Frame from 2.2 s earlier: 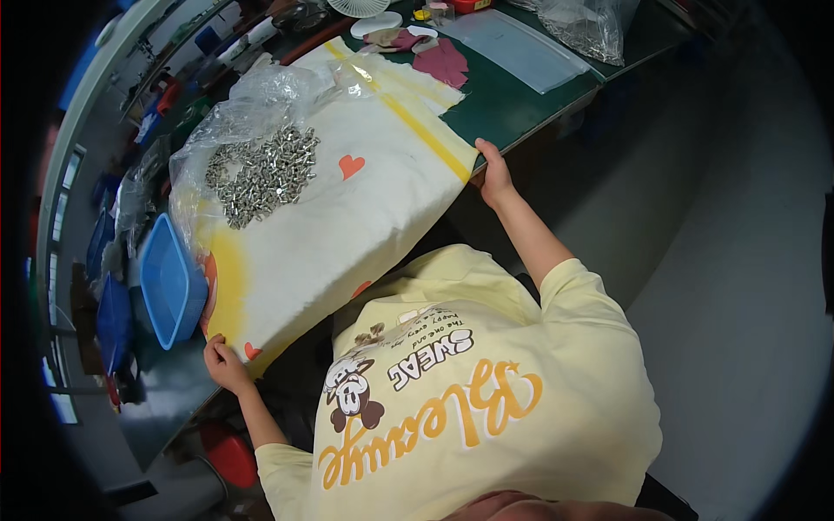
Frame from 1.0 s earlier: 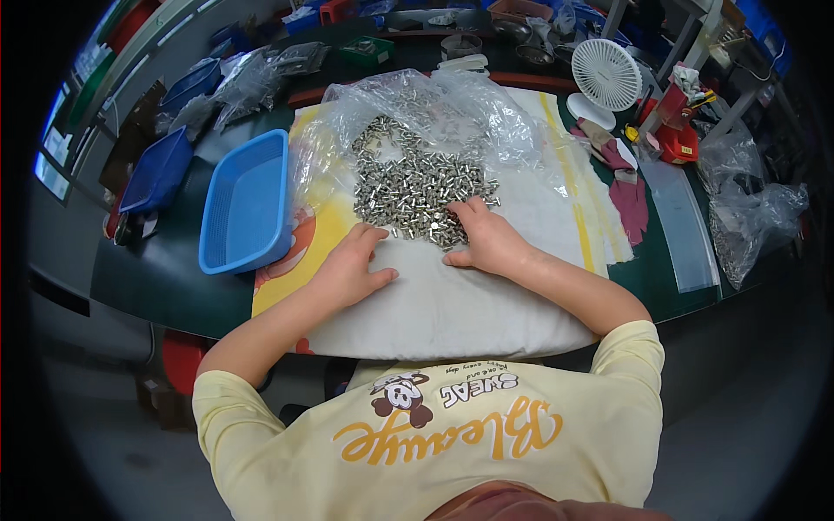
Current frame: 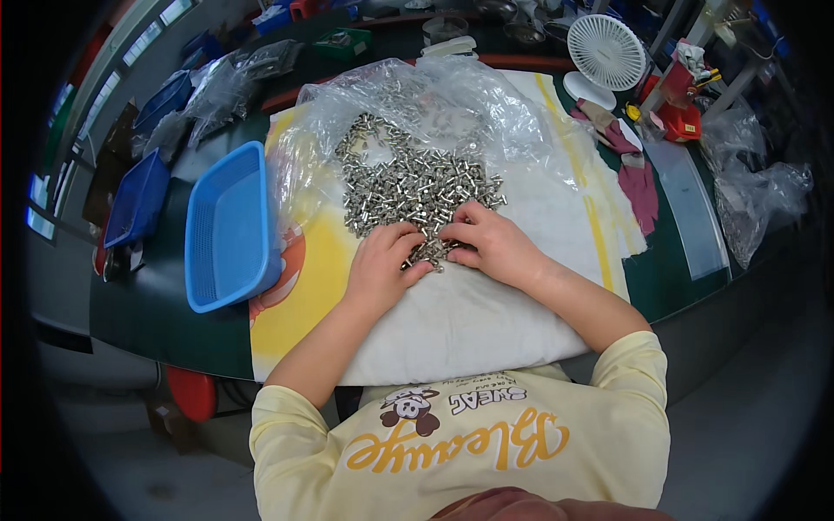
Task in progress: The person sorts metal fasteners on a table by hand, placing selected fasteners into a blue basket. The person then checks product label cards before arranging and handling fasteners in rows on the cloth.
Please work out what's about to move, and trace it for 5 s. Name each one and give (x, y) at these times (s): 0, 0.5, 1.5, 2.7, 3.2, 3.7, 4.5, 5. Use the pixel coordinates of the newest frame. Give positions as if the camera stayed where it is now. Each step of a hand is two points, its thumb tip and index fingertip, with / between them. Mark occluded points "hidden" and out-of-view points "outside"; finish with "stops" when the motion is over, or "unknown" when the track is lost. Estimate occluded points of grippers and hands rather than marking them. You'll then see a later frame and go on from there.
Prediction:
left hand: (426, 271)/(419, 235) (435, 283)/(425, 216) (420, 224)/(395, 187) (441, 280)/(467, 240) (442, 246)/(452, 221) (440, 243)/(446, 226) (407, 220)/(417, 223) (398, 214)/(405, 205)
right hand: (455, 263)/(443, 235) (446, 275)/(431, 250) (464, 224)/(468, 182) (450, 269)/(440, 260) (454, 247)/(451, 232) (465, 218)/(457, 213) (698, 281)/(702, 273) (647, 334)/(648, 329)

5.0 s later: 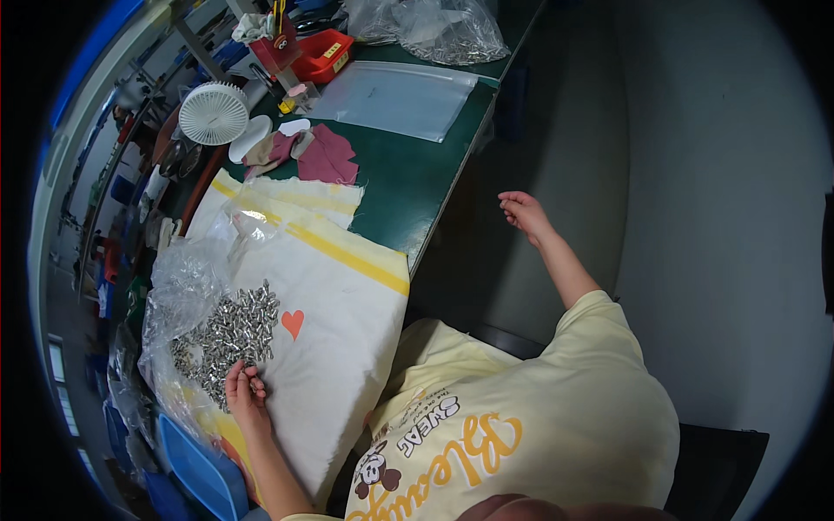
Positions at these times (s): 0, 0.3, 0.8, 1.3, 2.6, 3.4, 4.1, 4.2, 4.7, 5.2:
thin yellow strip tool: hidden hidden hidden hidden hidden (534, 236) (322, 231) (318, 235) (311, 254) (311, 254)
small bunch of silver fasteners: hidden hidden hidden hidden hidden hidden hidden hidden (277, 377) (289, 392)
left hand: (239, 374)/(238, 362) (237, 377)/(234, 365) (248, 381)/(247, 373) (258, 374)/(255, 366) (260, 392)/(257, 387) (267, 385)/(263, 379) (278, 416)/(257, 403) (284, 416)/(262, 402) (292, 386)/(266, 365) (304, 396)/(288, 382)
right hand: (501, 203)/(498, 197) (446, 213)/(446, 214) (516, 184)/(516, 185) (538, 125)/(535, 123) (466, 212)/(462, 215) (552, 241)/(549, 246) (360, 214)/(345, 204) (347, 217)/(330, 204) (295, 361)/(274, 355) (306, 358)/(293, 356)

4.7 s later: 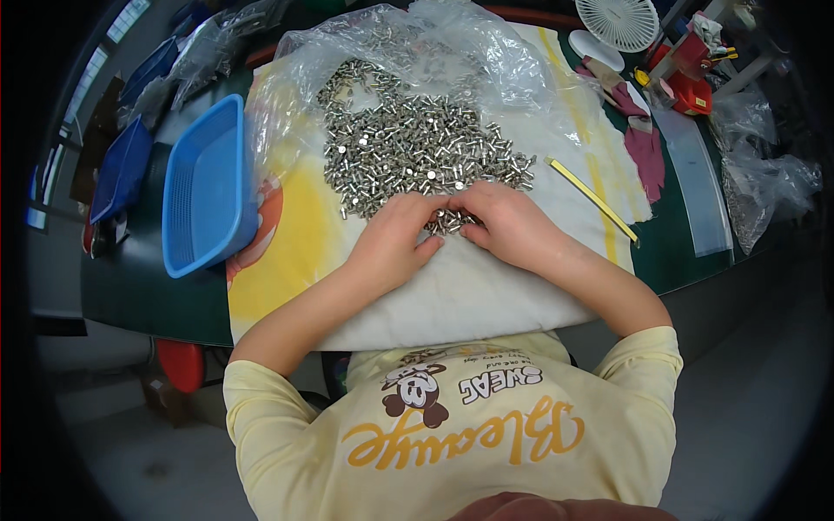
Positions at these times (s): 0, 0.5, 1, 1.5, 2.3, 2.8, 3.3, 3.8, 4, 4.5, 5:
small bunch of silver fasteners: (459, 219) (481, 236) (462, 238) (462, 238) (462, 238) (462, 238) (462, 238) (447, 253) (441, 260) stops
small bunch of silver fasteners: (439, 224) (436, 250) (431, 248) (431, 248) (431, 248) (431, 248) (431, 248) (430, 262) (421, 261) (420, 267) (412, 266)
left hand: (436, 244)/(441, 203) (437, 265)/(445, 240) (352, 356)/(358, 337) (302, 358)/(307, 344) (301, 373)/(305, 365) (324, 386)/(327, 380) (315, 369)/(321, 364) (431, 276)/(433, 252) (424, 273)/(426, 251) (416, 276)/(424, 266) (411, 271)/(425, 247)
right hand: (468, 232)/(459, 206) (487, 246)/(482, 232) (481, 254)/(474, 234) (484, 256)/(474, 238) (480, 255)/(473, 237) (477, 254)/(469, 237) (481, 247)/(473, 225) (468, 256)/(463, 243) (458, 268)/(450, 257) (459, 270)/(449, 257) (454, 278)/(452, 259)

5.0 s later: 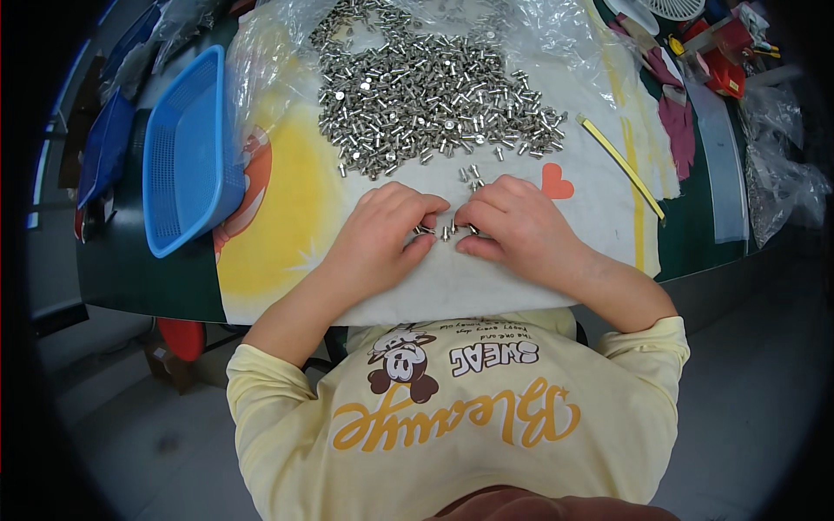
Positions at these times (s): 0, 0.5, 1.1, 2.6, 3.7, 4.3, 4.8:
small bunch of silver fasteners: (463, 231) (452, 234) (451, 245) (458, 255) (465, 252) (461, 258) (471, 251)
small bunch of silver fasteners: (425, 231) (439, 235) (420, 241) (440, 251) (441, 249) (429, 239) (446, 250)
left hand: (422, 234)/(440, 208) (434, 245)/(455, 199) (413, 247)/(436, 199) (441, 262)/(454, 222) (423, 269)/(419, 214) (419, 258)/(417, 228) (440, 273)/(435, 253)
right hand: (471, 243)/(471, 223) (467, 245)/(461, 228) (459, 252)/(452, 231) (471, 260)/(466, 243) (475, 264)/(466, 240) (466, 267)/(459, 248) (477, 260)/(473, 239)

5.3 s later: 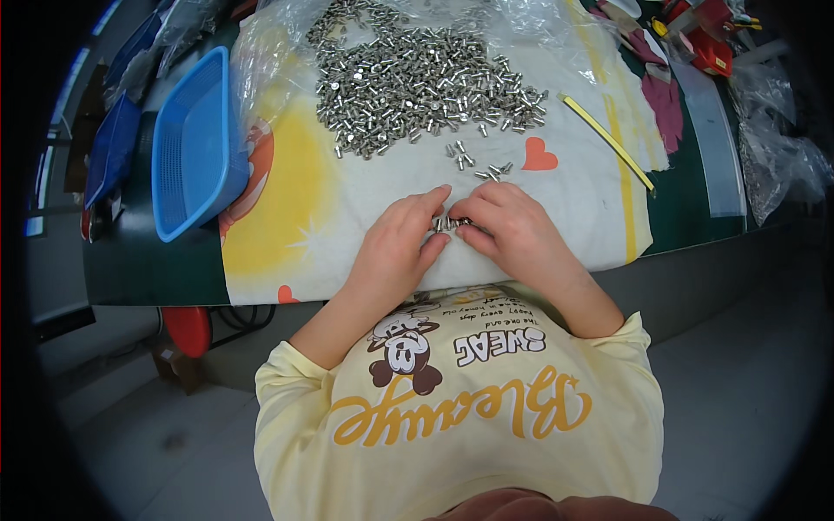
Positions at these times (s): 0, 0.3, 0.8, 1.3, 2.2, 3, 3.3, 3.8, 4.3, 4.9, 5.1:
small bunch of silver fasteners: (457, 223) (454, 220) (455, 225) (456, 227) hidden hidden (741, 213) (547, 113) (451, 121) (445, 146) (439, 144)
small bunch of silver fasteners: (439, 225) (440, 221) (441, 227) (442, 228) hidden hidden hidden (358, 138) (417, 126) (419, 143) (415, 147)
left hand: (442, 240)/(445, 194) (443, 233)/(446, 178) (445, 238)/(444, 185) (444, 240)/(440, 184) (429, 241)/(437, 234) (388, 187)/(384, 182) (380, 177)/(381, 163) (341, 140)/(353, 117) (402, 115)/(416, 100) (411, 135)/(422, 119) (399, 141)/(412, 123)
right hand: (469, 233)/(462, 215) (468, 228)/(465, 211) (465, 232)/(468, 216) (464, 235)/(468, 220) (489, 238)/(491, 233) unknown

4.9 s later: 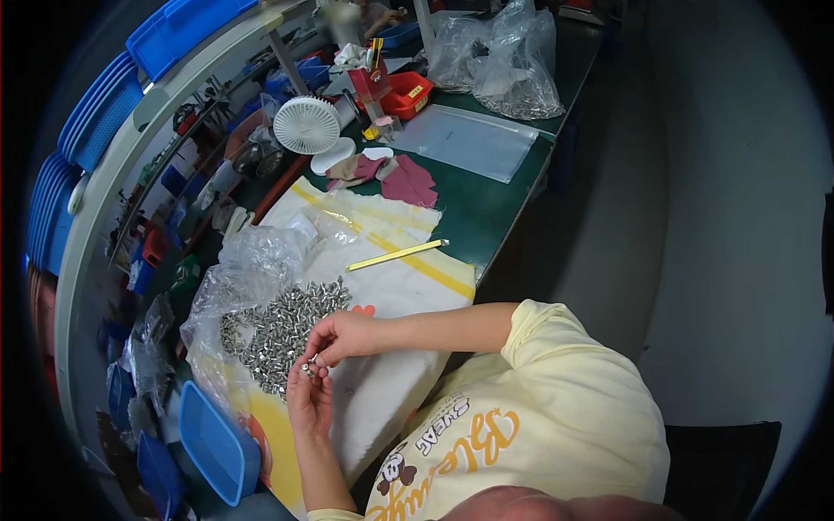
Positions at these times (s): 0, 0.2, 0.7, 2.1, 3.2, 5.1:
small bunch of silver fasteners: (315, 361) (309, 364) (301, 359) (314, 372) (335, 359) (332, 363)
small bunch of silver fasteners: (306, 370) (308, 372) (305, 372) (308, 377) (324, 368) (332, 373)
left hand: (299, 369)/(301, 357) (299, 376)/(298, 362) (299, 376)/(296, 363) (302, 378)/(301, 364) (317, 376)/(319, 360) (329, 374)/(327, 369)
right hand: (317, 364)/(310, 360) (314, 367)/(309, 362) (306, 360)/(299, 355) (315, 366)/(311, 367) (333, 351)/(327, 358) (334, 358)/(328, 355)

